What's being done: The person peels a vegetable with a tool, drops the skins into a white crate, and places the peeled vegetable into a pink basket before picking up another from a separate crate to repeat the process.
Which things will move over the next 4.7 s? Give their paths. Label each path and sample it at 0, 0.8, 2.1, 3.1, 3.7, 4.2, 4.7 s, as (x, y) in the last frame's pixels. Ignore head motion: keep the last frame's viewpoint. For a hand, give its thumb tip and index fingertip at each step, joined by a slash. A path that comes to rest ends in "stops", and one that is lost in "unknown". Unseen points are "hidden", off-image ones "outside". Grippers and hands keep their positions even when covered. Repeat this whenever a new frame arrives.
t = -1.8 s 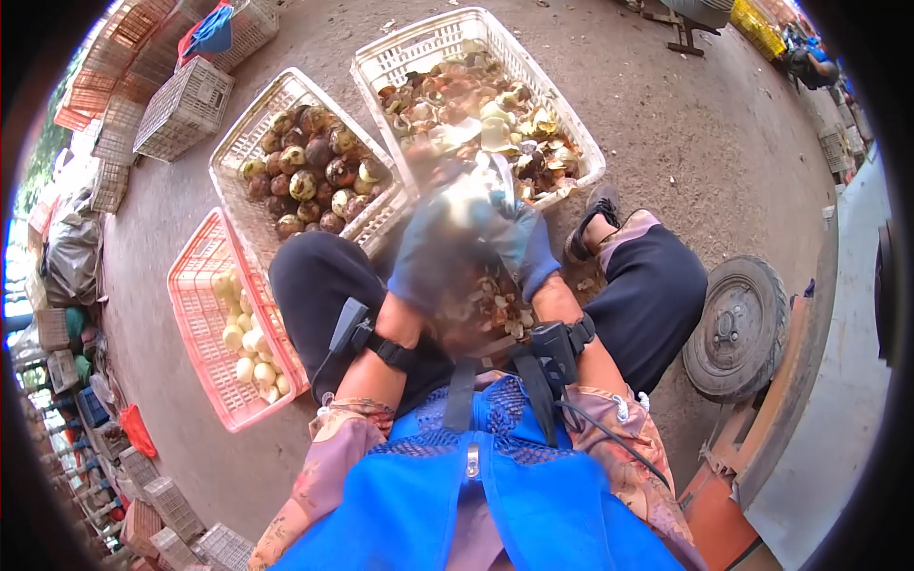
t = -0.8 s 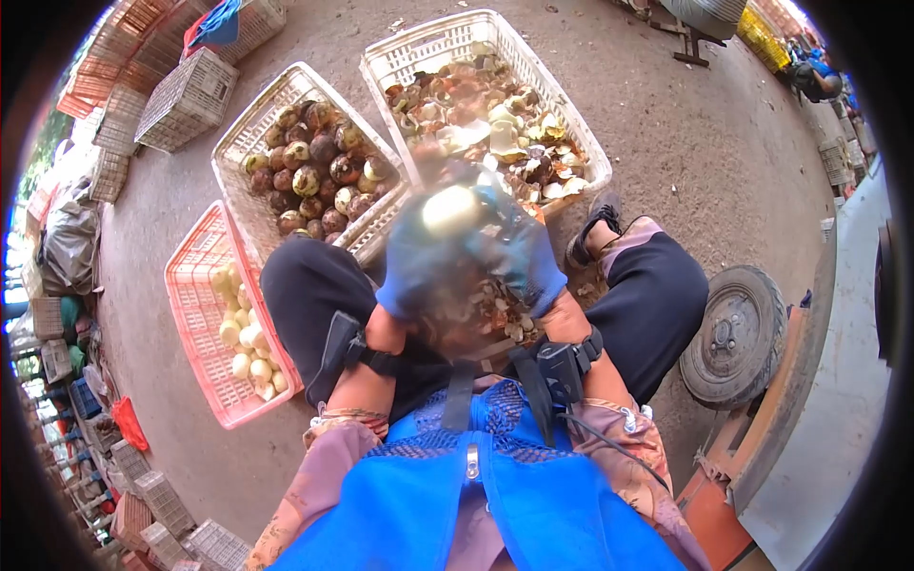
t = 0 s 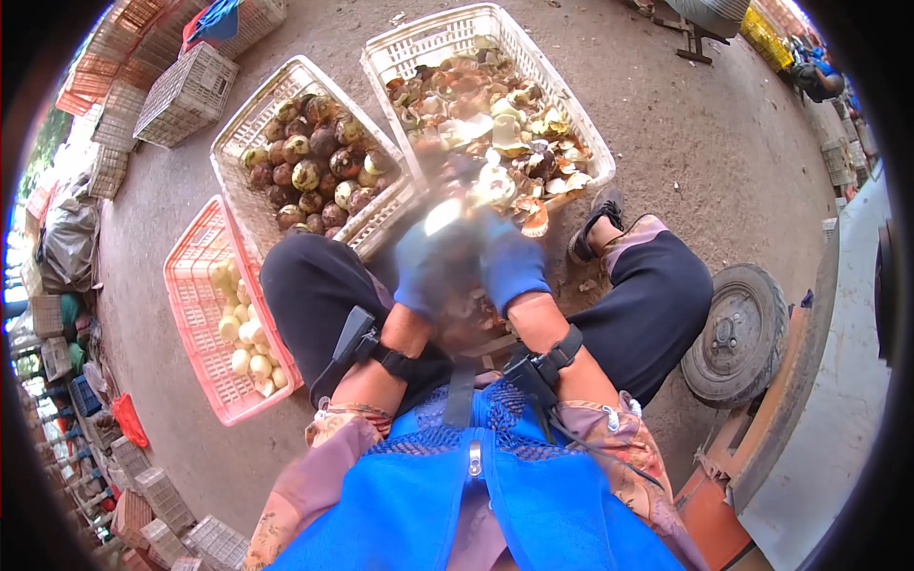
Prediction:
onion: (447, 221) (463, 230) (456, 231) (450, 221) (460, 219) (472, 212) (482, 223)
left hand: (466, 241)/(467, 224) (466, 246)/(461, 223) (467, 255)/(460, 221) (462, 240)/(462, 215) (463, 220)/(472, 216) (480, 230)/(482, 201) (488, 240)/(489, 219)
right hand: (486, 238)/(484, 221) (505, 209)/(508, 208) (516, 220)/(511, 208) (506, 240)/(504, 213) (486, 253)/(498, 226) (521, 209)/(511, 199) (523, 212)/(529, 206)

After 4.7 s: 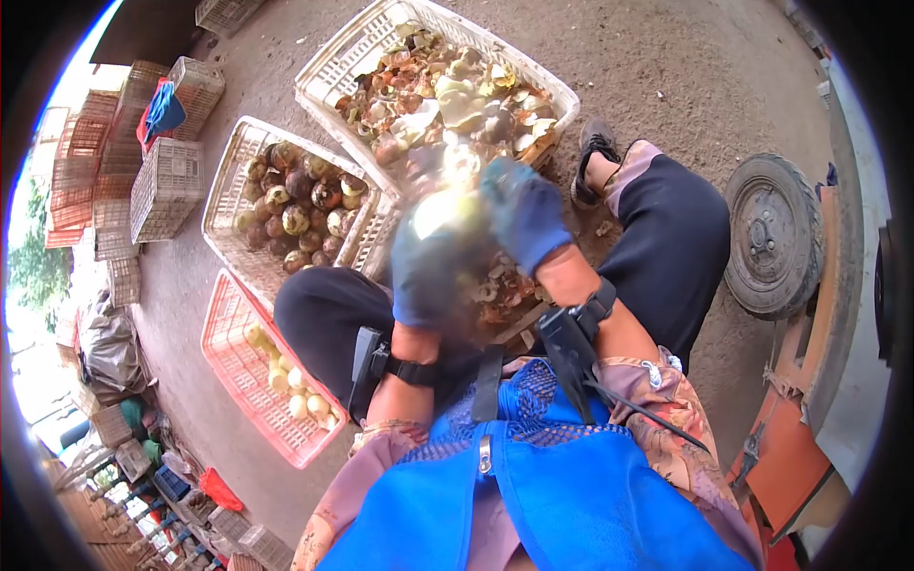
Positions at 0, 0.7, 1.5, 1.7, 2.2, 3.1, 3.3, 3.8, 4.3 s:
onion: (441, 216) (437, 214) (432, 217) (431, 213) (428, 218) (438, 220) (432, 214) (445, 247) (426, 254)
paring knife: hidden hidden (536, 160) (512, 173) (472, 226) (528, 165) (526, 168) (519, 178) (509, 192)
left hand: (452, 231)/(449, 209) (437, 235)/(426, 203) (440, 238)/(436, 204) (433, 239)/(433, 207) (456, 252)/(461, 243) (455, 248)/(443, 228) (472, 255)/(448, 225) (456, 263)/(429, 212) (457, 279)/(431, 236)
right hand: (486, 186)/(491, 177) (454, 221)/(451, 182) (510, 166)/(498, 161) (511, 183)/(503, 149) (484, 225)/(476, 208) (506, 177)/(502, 167) (470, 212)/(459, 189) (467, 234)/(441, 196) (472, 238)/(461, 213)

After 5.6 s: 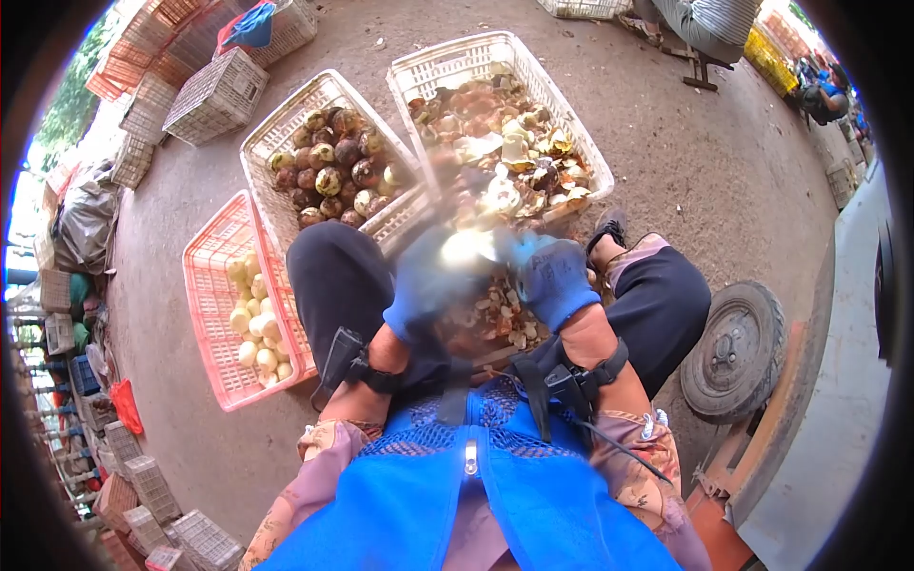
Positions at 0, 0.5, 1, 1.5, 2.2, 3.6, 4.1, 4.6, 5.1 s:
onion: (467, 250) (470, 248) (471, 242) (469, 248) (258, 261) hidden hidden hidden hidden
onion: hidden hidden hidden hidden hidden (358, 164) (404, 196) (434, 221) (436, 226)
paring knife: (508, 248) hidden hidden hidden (423, 250) (480, 263) (437, 205) (445, 261) (459, 258)
left hand: (480, 272)/(469, 238) (479, 275)/(468, 234) (486, 276)/(487, 244) (487, 280)/(462, 218) (240, 264)/(249, 242) (344, 174)/(358, 164) (402, 239)/(392, 209) (445, 220)/(433, 212) (435, 223)/(431, 218)
right hand: (523, 263)/(507, 235) (508, 240)/(498, 230) (510, 247)/(509, 222) (511, 240)/(501, 225) (422, 306)/(419, 263) (468, 275)/(472, 270) (442, 225)/(440, 189) (461, 279)/(463, 260) (463, 271)/(467, 261)

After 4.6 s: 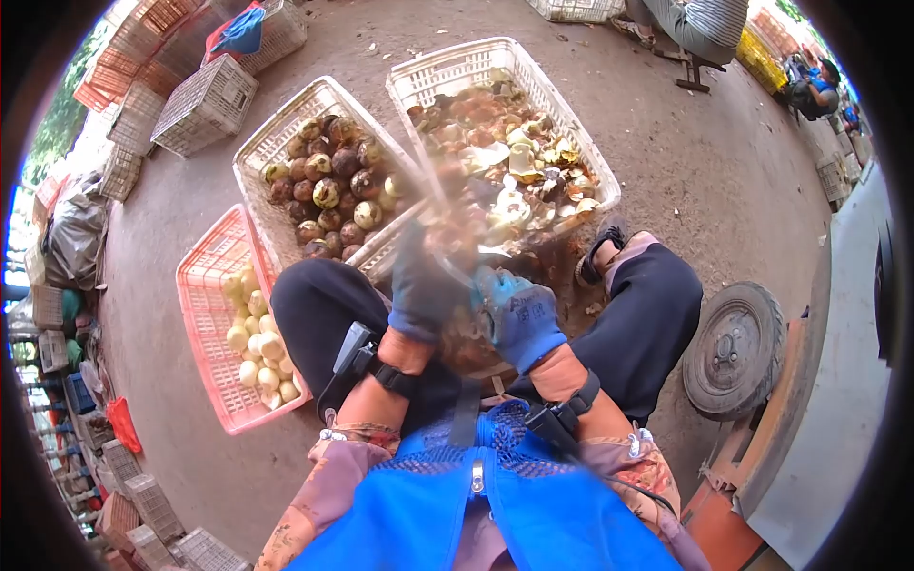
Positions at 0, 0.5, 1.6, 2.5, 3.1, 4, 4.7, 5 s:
onion: (451, 240) (454, 245) (470, 236) (497, 219) (461, 223) (486, 228) (494, 223) (497, 225)
paring knife: (466, 281) (476, 276) (509, 221) (541, 213) (487, 260) (496, 256) (528, 228) (546, 215)
left hand: (463, 238)/(450, 230) (453, 242)/(447, 235) (484, 253)/(485, 230) (506, 242)/(499, 210) (468, 219)/(465, 211) (461, 228)/(481, 211) (501, 231)/(495, 222) (504, 232)/(500, 218)
right hand: (482, 300)/(484, 279) (481, 289)/(485, 279) (505, 254)/(503, 220) (522, 237)/(519, 205) (497, 278)/(493, 257) (519, 263)/(513, 249) (504, 245)/(506, 243) (519, 236)/(515, 238)

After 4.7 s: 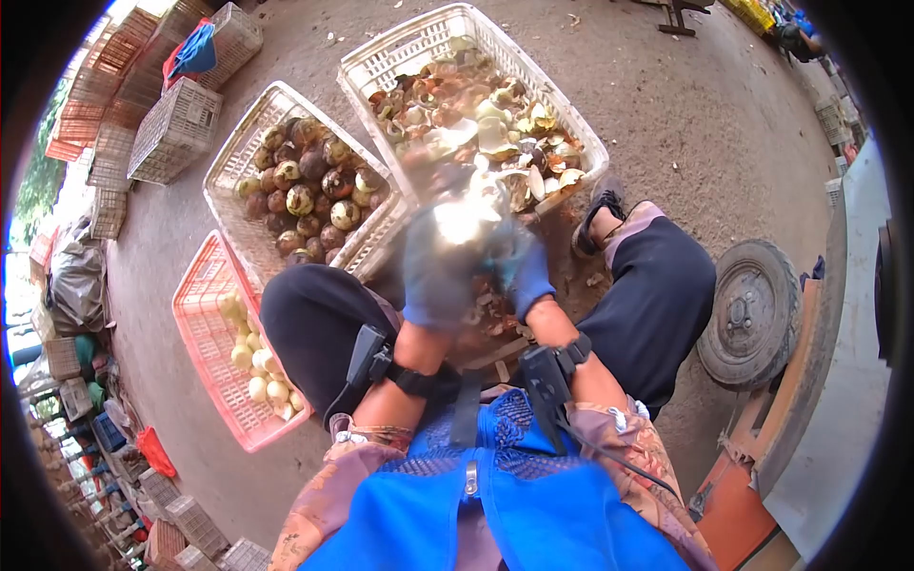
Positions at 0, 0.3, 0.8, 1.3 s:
onion: (460, 220) (462, 223) (437, 228) (435, 233)
paring knife: (504, 214) (518, 202) (565, 181) (492, 222)
left hand: (468, 229)/(463, 217) (470, 231)/(466, 213) (459, 258)/(454, 225) (445, 249)/(432, 216)
right hand: (478, 238)/(482, 234) (490, 230)/(485, 234) (540, 192)/(544, 176) (487, 222)/(494, 217)

